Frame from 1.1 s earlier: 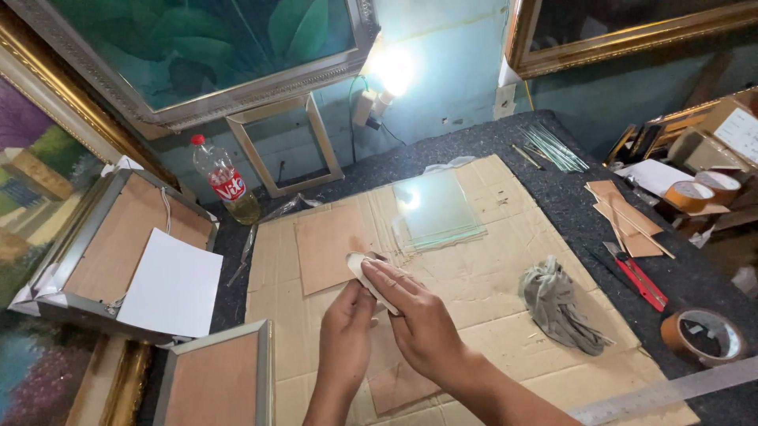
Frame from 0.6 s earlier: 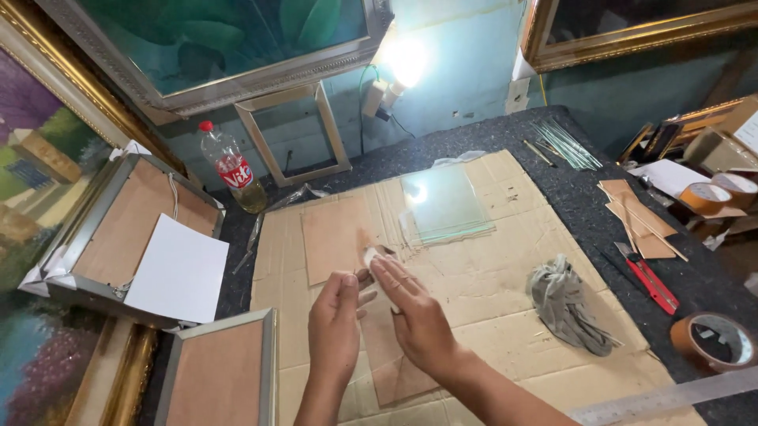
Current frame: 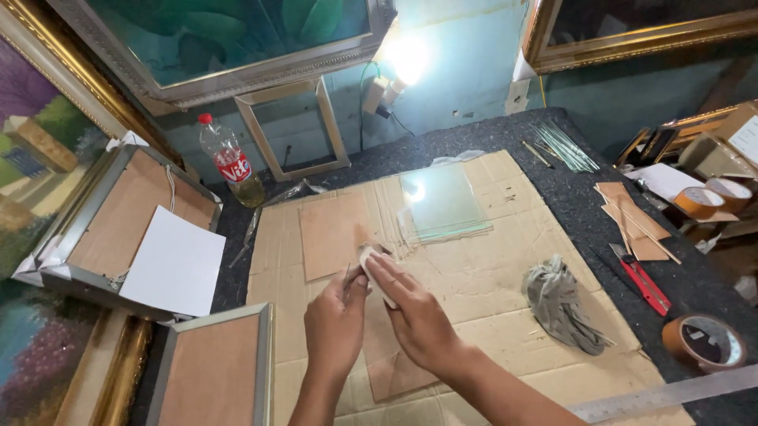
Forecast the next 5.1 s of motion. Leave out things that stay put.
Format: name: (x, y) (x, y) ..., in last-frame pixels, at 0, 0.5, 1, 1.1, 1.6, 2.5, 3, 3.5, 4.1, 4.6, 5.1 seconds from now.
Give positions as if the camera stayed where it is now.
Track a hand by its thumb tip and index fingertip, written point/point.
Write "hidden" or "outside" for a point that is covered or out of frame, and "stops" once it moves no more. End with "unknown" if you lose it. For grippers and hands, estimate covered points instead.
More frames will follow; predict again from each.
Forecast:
clear glass pane: (380, 336) (389, 338) (395, 338) (397, 339) (397, 339) (393, 334) (396, 339) (394, 340) (393, 343) (389, 343) (387, 347)
small white wiping pad: (374, 265) (387, 268) (415, 267) (394, 264) (410, 269) (411, 268) (393, 272) (388, 276) (386, 271) stops
left hand: (361, 279)/(370, 268) (370, 278)/(376, 285) (377, 280)/(383, 277) (381, 281)/(386, 280) (384, 279)/(388, 278) (375, 277)/(381, 278) (378, 283)/(383, 285) (381, 283)/(380, 292) (378, 282)/(378, 290) (370, 280)/(370, 287) (370, 283)/(374, 287)
right hand: (394, 300)/(369, 263) (402, 294)/(381, 261) (419, 287)/(412, 257) (405, 289)/(392, 254) (422, 289)/(409, 254) (427, 296)/(407, 258) (414, 295)/(391, 263) (402, 288)/(381, 259) (412, 293)/(386, 258) (409, 290)/(383, 265) (410, 291)/(379, 276)

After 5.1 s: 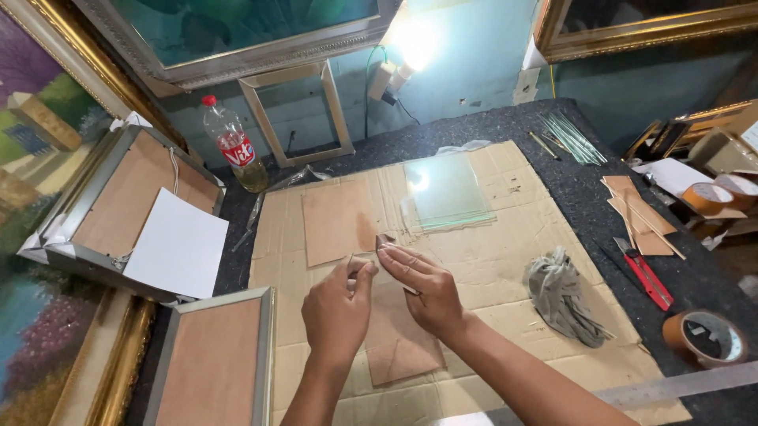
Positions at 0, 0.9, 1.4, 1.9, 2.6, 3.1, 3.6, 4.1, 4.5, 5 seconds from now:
clear glass pane: (386, 329) (389, 329) (380, 332) (382, 330) (377, 330) (377, 332) (378, 332) (372, 332) (376, 332) (369, 337)
small white wiping pad: (385, 253) (371, 262) (416, 256) (404, 249) (374, 247) (382, 250) (406, 248) (393, 251) (362, 249) (363, 253)
left hand: (371, 266)/(374, 270) (366, 277)/(372, 263) (355, 267)/(360, 273) (359, 265)/(363, 272) (357, 267)/(364, 276) (348, 270)/(360, 280) (342, 273)/(361, 281) (338, 274)/(355, 278) (352, 277)/(357, 275) (343, 278)/(349, 275)
right hand: (410, 274)/(380, 258) (389, 271)/(366, 254) (436, 277)/(412, 253) (422, 283)/(400, 244) (389, 277)/(374, 243) (393, 281)/(383, 244) (406, 277)/(406, 243) (407, 275)/(395, 243) (382, 271)/(366, 246) (372, 278)/(354, 260)

